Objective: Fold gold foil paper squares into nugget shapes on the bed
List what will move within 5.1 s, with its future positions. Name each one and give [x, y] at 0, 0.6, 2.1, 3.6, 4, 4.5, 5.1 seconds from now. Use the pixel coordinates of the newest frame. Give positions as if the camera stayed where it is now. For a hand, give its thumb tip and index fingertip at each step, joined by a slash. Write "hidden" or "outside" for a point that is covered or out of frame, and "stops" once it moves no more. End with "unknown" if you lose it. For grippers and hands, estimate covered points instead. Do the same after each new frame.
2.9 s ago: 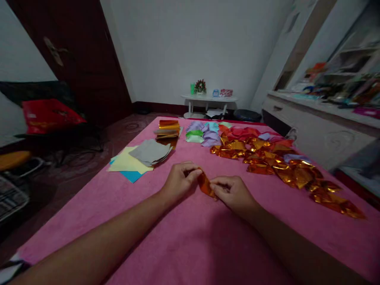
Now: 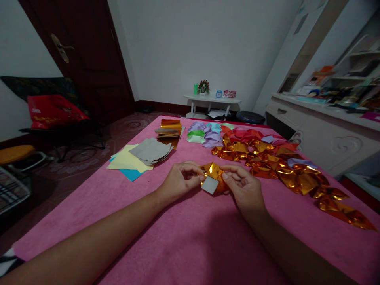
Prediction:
gold foil paper with grey backing: [213, 179] [209, 177] [208, 185] [209, 180] [209, 183] [207, 188] [207, 184]
left hand: [206, 178]/[206, 179] [203, 180]/[210, 165] [204, 172]/[204, 174] [205, 173]/[204, 169] [202, 169]/[203, 159] [198, 181]/[205, 186] [198, 181]/[200, 169]
right hand: [222, 173]/[221, 169] [216, 178]/[216, 170] [219, 177]/[216, 181] [218, 175]/[217, 169] [220, 171]/[219, 170] [219, 185]/[214, 186] [218, 189]/[216, 170]

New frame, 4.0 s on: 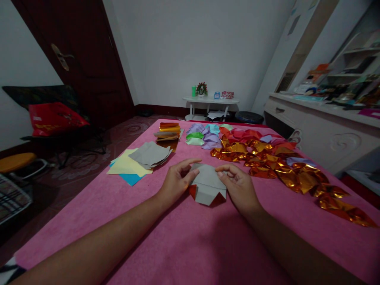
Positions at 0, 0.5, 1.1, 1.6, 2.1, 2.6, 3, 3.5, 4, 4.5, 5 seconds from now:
gold foil paper with grey backing: [208, 185] [206, 190] [207, 186] [203, 196] [203, 196] [194, 178] [198, 181] [201, 183] [207, 184] [205, 189] [205, 191]
left hand: [200, 171]/[201, 161] [197, 183]/[204, 188] [197, 183]/[199, 171] [187, 186]/[198, 189] [197, 193]/[196, 186] [188, 170]/[186, 169] [190, 175]/[185, 175] [191, 172]/[194, 171] [196, 184]/[199, 169] [195, 174]/[197, 180] [197, 180]/[196, 171]
right hand: [218, 173]/[218, 172] [219, 187]/[213, 188] [217, 190]/[215, 171] [219, 196]/[214, 198] [215, 196]/[219, 198] [213, 193]/[209, 184] [215, 191]/[210, 184] [217, 181]/[215, 180] [211, 188]/[212, 172] [214, 183]/[212, 181] [214, 180]/[217, 170]

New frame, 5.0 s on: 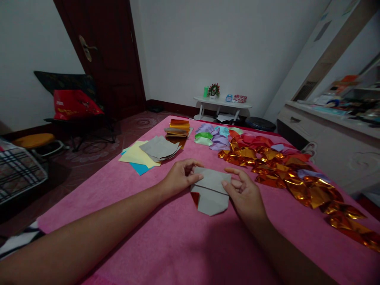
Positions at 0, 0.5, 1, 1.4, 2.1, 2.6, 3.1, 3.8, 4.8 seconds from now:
gold foil paper with grey backing: [211, 190] [214, 188] [211, 188] [213, 182] [215, 180] [210, 177] [209, 181] stops
left hand: [204, 178]/[203, 170] [202, 184]/[208, 189] [195, 206]/[199, 196] [204, 179]/[203, 177] [218, 194]/[218, 193] [203, 185]/[208, 190] [201, 186]/[205, 194] [205, 190]/[205, 191] [206, 188]/[207, 190]
right hand: [221, 180]/[225, 171] [225, 184]/[225, 178] [226, 213]/[221, 198] [223, 185]/[223, 192] [228, 182]/[224, 172] [225, 190]/[217, 181] [221, 198]/[213, 197] [220, 206]/[215, 209] [219, 207]/[211, 205]

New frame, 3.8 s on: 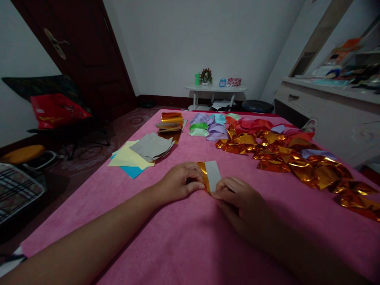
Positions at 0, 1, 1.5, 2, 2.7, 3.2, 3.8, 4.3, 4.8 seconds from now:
gold foil paper with grey backing: [208, 176] [209, 175] [210, 175] [212, 174] [212, 174] [213, 173] [213, 174] [216, 180] [221, 195]
right hand: [222, 202]/[216, 206] [221, 203]/[213, 202] [231, 192]/[219, 190] [218, 186]/[215, 189] [217, 183]/[214, 184] [217, 184]/[215, 185] [216, 183]/[215, 184] [208, 166]/[207, 162] [230, 188]/[228, 186]

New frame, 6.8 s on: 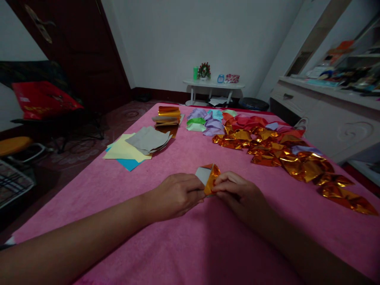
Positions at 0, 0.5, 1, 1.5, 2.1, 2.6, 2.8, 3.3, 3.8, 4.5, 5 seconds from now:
gold foil paper with grey backing: [208, 178] [206, 177] [206, 176] [207, 177] [208, 177] [209, 176] [209, 176] [218, 174] [216, 173] [218, 171] [218, 170]
left hand: [202, 200]/[205, 197] [202, 202]/[206, 199] [202, 201]/[210, 198] [194, 188]/[204, 187] [207, 185]/[201, 177] [204, 178]/[209, 172] [201, 177]/[208, 174] [208, 172]/[217, 175] [206, 166]/[213, 170] [205, 173]/[216, 170] [212, 165]/[208, 170]
right hand: [221, 191]/[213, 194] [216, 187]/[218, 190] [216, 185]/[216, 188] [214, 197]/[211, 197] [211, 195]/[212, 199] [213, 194]/[206, 194] [214, 191]/[209, 192] [234, 178]/[227, 183] [234, 181]/[229, 182] [234, 182]/[229, 185] [231, 174]/[233, 181]

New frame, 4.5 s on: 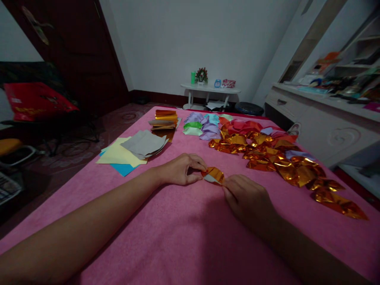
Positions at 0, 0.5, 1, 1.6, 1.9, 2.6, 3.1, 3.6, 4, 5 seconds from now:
gold foil paper with grey backing: [214, 176] [214, 175] [215, 176] [210, 164] [204, 170] [205, 171] [205, 161] [203, 162] [205, 165] [206, 165]
left hand: [201, 179]/[212, 176] [208, 170]/[204, 175] [209, 173]/[204, 171] [207, 167]/[201, 170] [198, 163]/[197, 170] [200, 163]/[195, 169] [201, 164]/[201, 160] [200, 166]/[199, 155] [194, 165]/[201, 159] [196, 165]/[194, 166]
right hand: [230, 187]/[225, 191] [226, 179]/[229, 187] [227, 181]/[228, 183] [214, 167]/[214, 168] [212, 168]/[210, 175] [210, 168]/[210, 168] [215, 171]/[211, 162] [214, 172]/[211, 162] [210, 171]/[209, 162] [218, 167]/[213, 170]

